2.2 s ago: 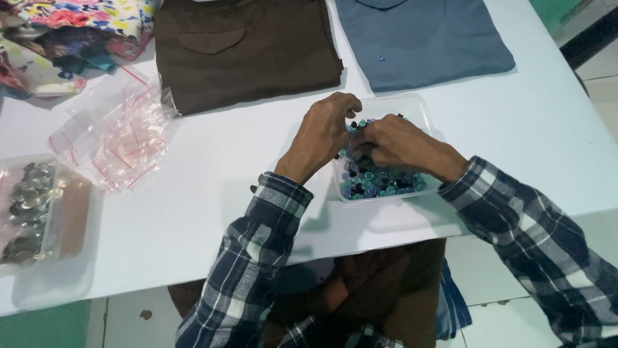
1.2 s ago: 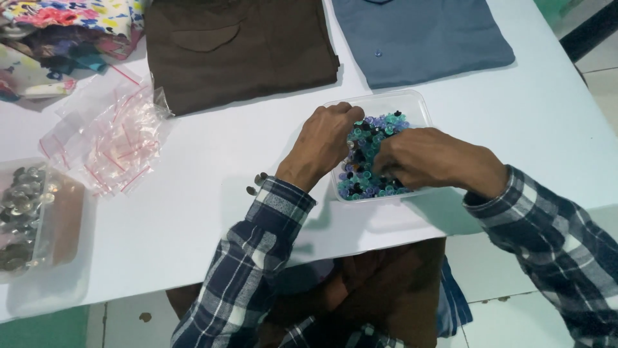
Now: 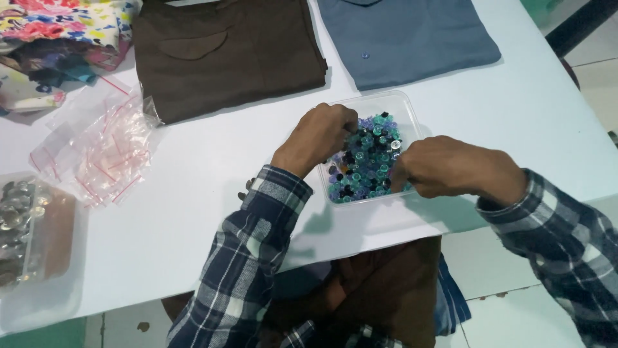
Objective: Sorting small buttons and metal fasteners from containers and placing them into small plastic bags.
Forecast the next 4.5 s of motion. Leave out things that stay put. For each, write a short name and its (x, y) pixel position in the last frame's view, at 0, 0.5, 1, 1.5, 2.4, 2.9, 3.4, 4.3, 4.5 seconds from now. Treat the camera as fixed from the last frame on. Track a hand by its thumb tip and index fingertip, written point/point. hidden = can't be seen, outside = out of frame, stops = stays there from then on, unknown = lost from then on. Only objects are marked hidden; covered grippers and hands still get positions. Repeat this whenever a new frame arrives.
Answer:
left hand: (343, 130)/(355, 126) (337, 129)/(362, 115) (335, 122)/(361, 111) (335, 116)/(358, 102) (336, 125)/(358, 97) (340, 117)/(356, 100) (337, 158)/(339, 162) (349, 135)/(360, 126) (340, 123)/(346, 114)
right hand: (412, 179)/(401, 186) (386, 162)/(374, 163) (392, 162)/(373, 163) (374, 174)/(354, 187) (376, 153)/(353, 154) (379, 158)/(365, 150) (369, 173)/(362, 172) (377, 140)/(367, 130) (377, 137)/(363, 134)

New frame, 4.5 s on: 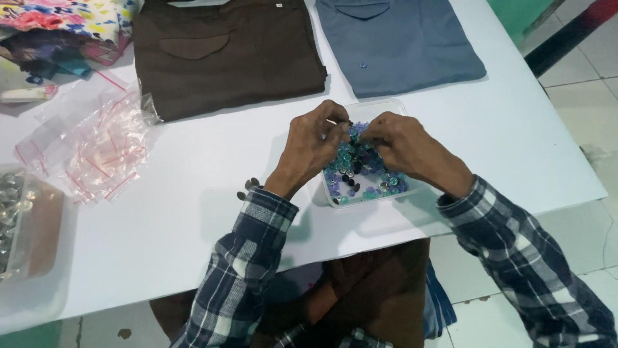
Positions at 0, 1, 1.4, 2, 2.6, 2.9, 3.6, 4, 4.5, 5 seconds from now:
left hand: (343, 126)/(349, 118) (345, 129)/(350, 122) (343, 131)/(350, 122) (343, 133)/(351, 123) (343, 134)/(351, 123) (348, 130)/(358, 120) (247, 199)/(244, 188) (243, 206)/(246, 200) (248, 209)/(244, 194) (245, 207)/(240, 196)
right hand: (376, 142)/(363, 139) (363, 157)/(360, 152) (369, 149)/(365, 144) (373, 158)/(362, 155) (369, 155)/(355, 147) (373, 132)/(365, 127) (247, 196)/(246, 189) (254, 208)/(245, 201) (254, 205)/(241, 196) (261, 201)/(259, 187)

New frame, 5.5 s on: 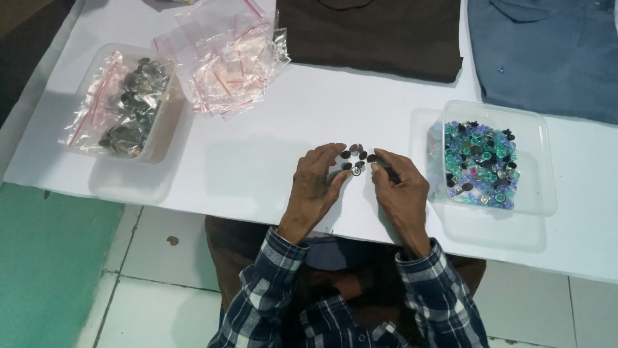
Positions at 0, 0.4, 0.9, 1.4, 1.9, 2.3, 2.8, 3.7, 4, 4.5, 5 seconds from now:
clear plastic tub of colorful buttons: (495, 158) (495, 158) (495, 158) (495, 158) (495, 158) (523, 158) (518, 148) (516, 151) (527, 150) (516, 151) (525, 148)
left hand: (349, 171)/(346, 147) (352, 172)/(352, 150) (349, 171)/(354, 150) (348, 169)/(354, 151) (428, 169)/(439, 162) (480, 156)/(491, 154) (475, 125)/(483, 133) (515, 132)/(524, 132) (537, 137)/(544, 137) (499, 135)/(514, 136) (508, 130)/(521, 130)
right hand: (376, 166)/(376, 150) (364, 172)/(370, 152) (363, 171)/(370, 151) (364, 170)/(372, 150) (444, 176)/(447, 163) (484, 176)/(480, 165) (549, 161)/(538, 148) (566, 136)/(557, 131) (561, 139)/(549, 140) (542, 183)/(518, 176) (562, 175)/(537, 177)

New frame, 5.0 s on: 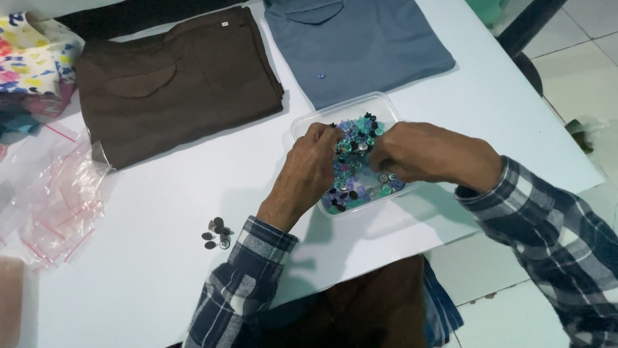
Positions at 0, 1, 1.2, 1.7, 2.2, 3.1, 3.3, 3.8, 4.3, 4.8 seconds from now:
clear plastic tub of colorful buttons: (355, 153) (355, 152) (356, 154) (356, 152) (356, 151) (375, 135) stops
left hand: (329, 147)/(344, 138) (326, 146)/(341, 132) (326, 148)/(342, 134) (323, 152)/(341, 135) (331, 150)/(346, 139) (203, 250)/(201, 248) (209, 245)/(211, 243) (210, 251)/(198, 244) (216, 249)/(205, 241) (216, 250)/(203, 232)
right hand: (394, 165)/(380, 174) (389, 155)/(368, 165) (386, 186)/(378, 190) (376, 180)/(370, 176) (369, 157)/(366, 156) (223, 237)/(216, 232) (228, 234)/(226, 228) (222, 239)/(218, 228) (221, 248)/(215, 225) (218, 251)/(215, 226)

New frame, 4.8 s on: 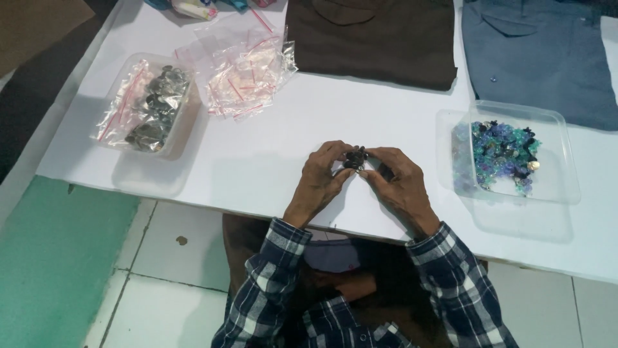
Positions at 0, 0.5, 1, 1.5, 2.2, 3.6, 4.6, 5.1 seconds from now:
small clear zip bag with red seal: hidden hidden (253, 89) (249, 98) (274, 109) (380, 135) (403, 124) (391, 122)
left hand: (354, 170)/(356, 151) (337, 153)/(338, 137) (238, 115)/(224, 78) (239, 107)/(225, 81) (278, 120)/(270, 103) (355, 143)/(355, 134) (394, 139)/(397, 136) (387, 147)/(388, 149)
right hand: (362, 171)/(367, 151) (371, 157)/(371, 144) (256, 102)/(245, 75) (260, 85)/(257, 83) (296, 113)/(293, 105) (406, 140)/(398, 134) (395, 146)/(384, 137) (385, 151)/(377, 146)

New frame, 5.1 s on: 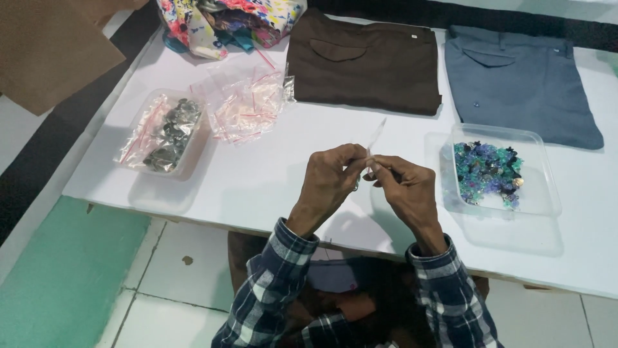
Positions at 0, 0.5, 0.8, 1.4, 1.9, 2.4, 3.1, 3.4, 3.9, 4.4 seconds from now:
small clear zip bag with red seal: (375, 139) (366, 139) (368, 139) (365, 143) (370, 148) (376, 152) (380, 176) (375, 167) (363, 154) (344, 169)
left hand: (371, 161)/(373, 162) (362, 157)/(361, 158) (361, 158)/(362, 158) (354, 154)/(357, 150) (367, 155)/(376, 134) (359, 174)/(377, 162) (372, 194)/(379, 181) (359, 171)/(368, 170) (343, 142)/(352, 137) (338, 161)/(346, 159)
right hand: (371, 164)/(364, 160) (387, 154)/(382, 151) (385, 153)/(384, 150) (377, 156)/(380, 144) (383, 161)/(374, 159) (391, 164)/(380, 160) (387, 184)/(382, 183) (383, 184)/(378, 176) (383, 161)/(382, 160) (356, 186)/(360, 171)

